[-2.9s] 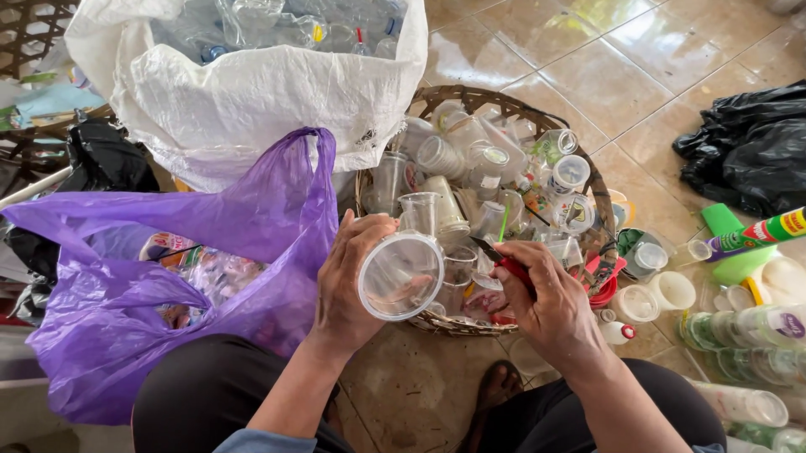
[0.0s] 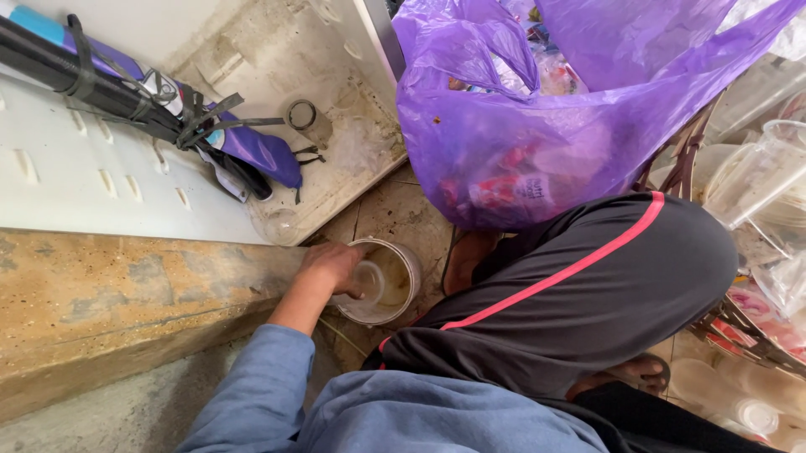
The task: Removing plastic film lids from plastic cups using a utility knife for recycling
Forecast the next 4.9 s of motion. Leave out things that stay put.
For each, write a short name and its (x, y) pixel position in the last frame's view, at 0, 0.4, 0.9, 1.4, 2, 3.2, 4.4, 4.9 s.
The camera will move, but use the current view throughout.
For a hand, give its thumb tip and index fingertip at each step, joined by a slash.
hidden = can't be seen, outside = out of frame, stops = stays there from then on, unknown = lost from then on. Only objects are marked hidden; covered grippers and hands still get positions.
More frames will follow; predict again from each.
clear plastic cup: (359, 283) (360, 283) (357, 281) (423, 204) outside outside outside outside
left hand: (364, 291)/(356, 250) (353, 299)/(350, 265) (353, 298)/(349, 261) (404, 233)/(424, 153) outside outside outside outside

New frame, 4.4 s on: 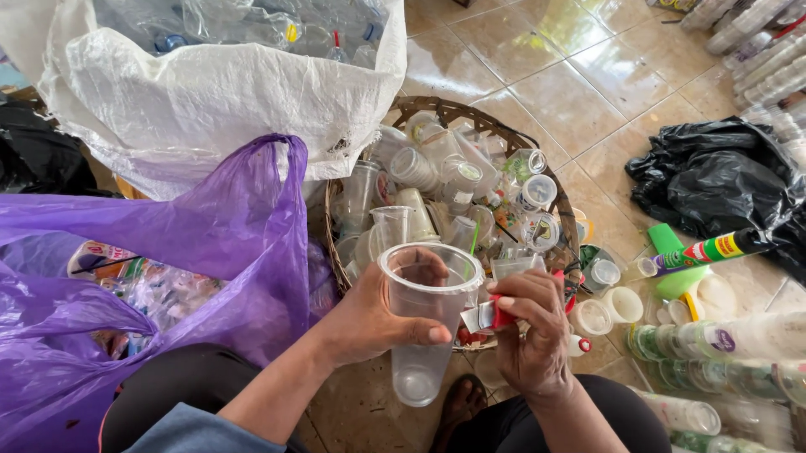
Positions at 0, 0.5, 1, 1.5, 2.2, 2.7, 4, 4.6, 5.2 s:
clear plastic cup: (424, 320) (409, 337) (395, 356) (393, 352) (400, 334) (413, 320) (380, 278) (389, 288) (386, 286)
red utility knife: (504, 312) (518, 304) (524, 309) (533, 322) (493, 358) (490, 329) (485, 309) (495, 326) (481, 294)
left hand: (444, 344)/(443, 282) (430, 347)/(444, 301) (418, 354)/(411, 356) (415, 369)/(429, 327) (432, 373)/(426, 316) (428, 379)/(427, 294) (412, 291)/(431, 297) (415, 299)/(434, 311) (412, 290)/(414, 299)
right hand: (487, 306)/(511, 302) (508, 297)/(509, 298) (502, 320)/(495, 311) (484, 356)/(495, 299) (464, 351)/(472, 339) (463, 334)/(468, 325) (492, 322)/(472, 296) (497, 338)/(478, 310) (467, 314)/(466, 262)

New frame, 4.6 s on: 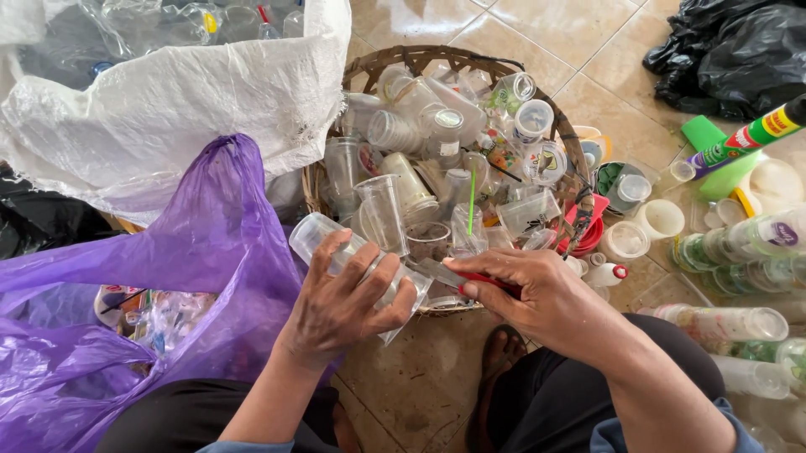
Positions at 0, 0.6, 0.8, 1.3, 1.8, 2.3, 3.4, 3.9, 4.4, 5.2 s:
clear plastic cup: (359, 268) (354, 267) (362, 277) (399, 294) (396, 283) (356, 279) (369, 291) (389, 294) (405, 311) (405, 313)
red utility knife: (471, 279) (447, 251) (445, 246) (437, 243) (444, 231) (451, 250) (416, 264) (464, 237) (454, 240) (422, 251)
left hand: (392, 270)/(406, 280) (386, 263)/(381, 273) (387, 274)/(383, 275) (442, 331)/(398, 250) (436, 301)/(398, 238) (410, 288)/(394, 243) (421, 305)/(393, 252) (433, 321)/(379, 250) (439, 355)/(404, 270) (406, 276)/(406, 275)
right hand: (475, 291)/(450, 267) (435, 276)/(426, 221) (421, 275)/(424, 221) (427, 262)/(423, 210) (422, 249)/(435, 203) (447, 258)/(423, 231) (427, 296)/(417, 247) (444, 259)/(453, 215) (422, 275)/(420, 217) (422, 277)/(402, 218)

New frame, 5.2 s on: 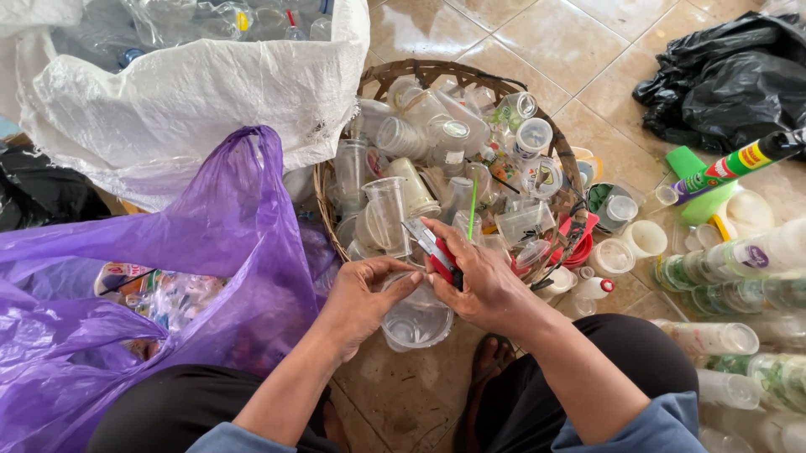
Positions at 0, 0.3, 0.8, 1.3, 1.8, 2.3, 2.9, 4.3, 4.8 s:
clear plastic cup: (417, 315) (417, 313) (417, 314) (424, 297) (399, 274) (388, 267) (353, 274) (411, 316) (411, 309)
red utility knife: (440, 257) (434, 262) (437, 260) (449, 244) (468, 242) (446, 250) (442, 265) (458, 250) (452, 240)
left hand: (421, 279)/(421, 278) (419, 269)/(423, 275) (418, 272)/(423, 265) (451, 336)/(416, 258) (432, 306)/(403, 262) (417, 289)/(381, 242) (380, 270)/(405, 251) (425, 337)/(407, 277) (422, 343)/(398, 261)
right hand: (436, 282)/(423, 222) (432, 278)/(417, 228) (437, 275)/(424, 233) (438, 268)/(434, 216) (441, 265)/(445, 228) (439, 263)/(426, 226) (443, 274)/(424, 255) (434, 283)/(433, 189) (433, 276)/(429, 212)

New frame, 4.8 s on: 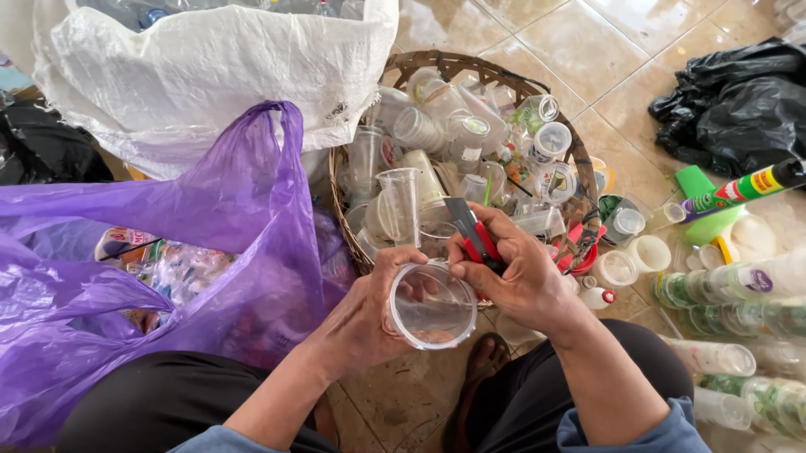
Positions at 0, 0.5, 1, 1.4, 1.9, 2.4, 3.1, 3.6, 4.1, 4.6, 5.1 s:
clear plastic cup: (429, 306) (428, 310) (425, 309) (420, 280) (415, 287) (402, 267) (407, 274) (402, 269) (390, 252) (386, 243) (342, 230)
red utility knife: (477, 240) (483, 252) (481, 248) (473, 236) (481, 240) (461, 244) (481, 241) (461, 236) (518, 227) (528, 233) (482, 242)
left hand: (438, 341)/(421, 256) (440, 350)/(420, 262) (434, 334)/(425, 262) (433, 310)/(409, 243) (430, 312)/(411, 243) (420, 289)/(396, 229) (419, 292)/(397, 224) (422, 289)/(399, 232) (407, 276)/(384, 209) (412, 275)/(374, 194) (384, 270)/(301, 178)
right hand: (455, 274)/(456, 210) (461, 280)/(454, 209) (450, 273)/(451, 203) (434, 251)/(450, 225) (445, 258)/(455, 201) (435, 262)/(440, 224) (445, 248)/(454, 193) (439, 248)/(444, 223) (478, 216)/(497, 189) (490, 222)/(499, 185) (446, 235)/(459, 210)

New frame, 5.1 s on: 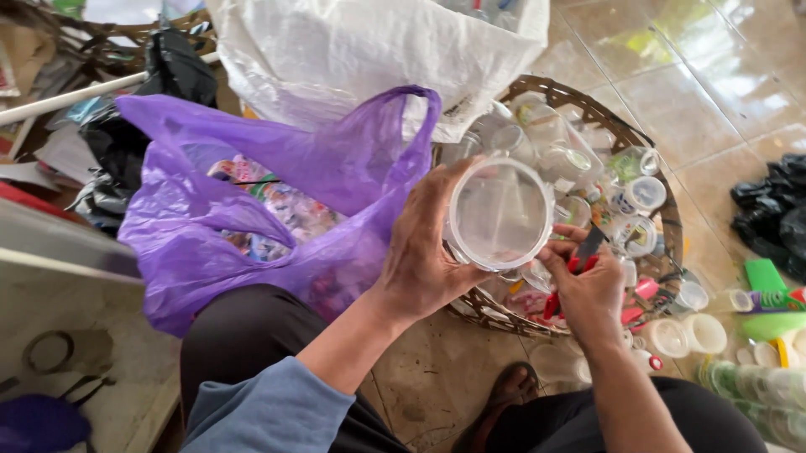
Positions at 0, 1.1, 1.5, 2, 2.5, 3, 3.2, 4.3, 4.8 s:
clear plastic cup: (495, 215) (444, 215) (489, 225) (499, 252) (496, 262) (488, 278) (497, 287) (493, 314) (505, 352)
red utility knife: (578, 266) (531, 200) (550, 229) (572, 226) (602, 276) (575, 285) (575, 274) (590, 322) (593, 283)
left hand: (519, 261)/(477, 160) (459, 265)/(434, 171) (493, 269)/(496, 170) (530, 288)/(521, 214) (525, 306)/(524, 235) (516, 329)/(517, 259) (513, 343)/(524, 275) (491, 372)/(531, 309) (494, 397)/(522, 338)
right hand: (544, 250)/(561, 230) (517, 208)/(512, 169) (538, 244)/(541, 198) (566, 235)/(573, 193) (562, 251)/(566, 240) (552, 270)/(555, 268) (545, 266)/(548, 261) (544, 309)/(553, 297) (550, 277)/(553, 273)

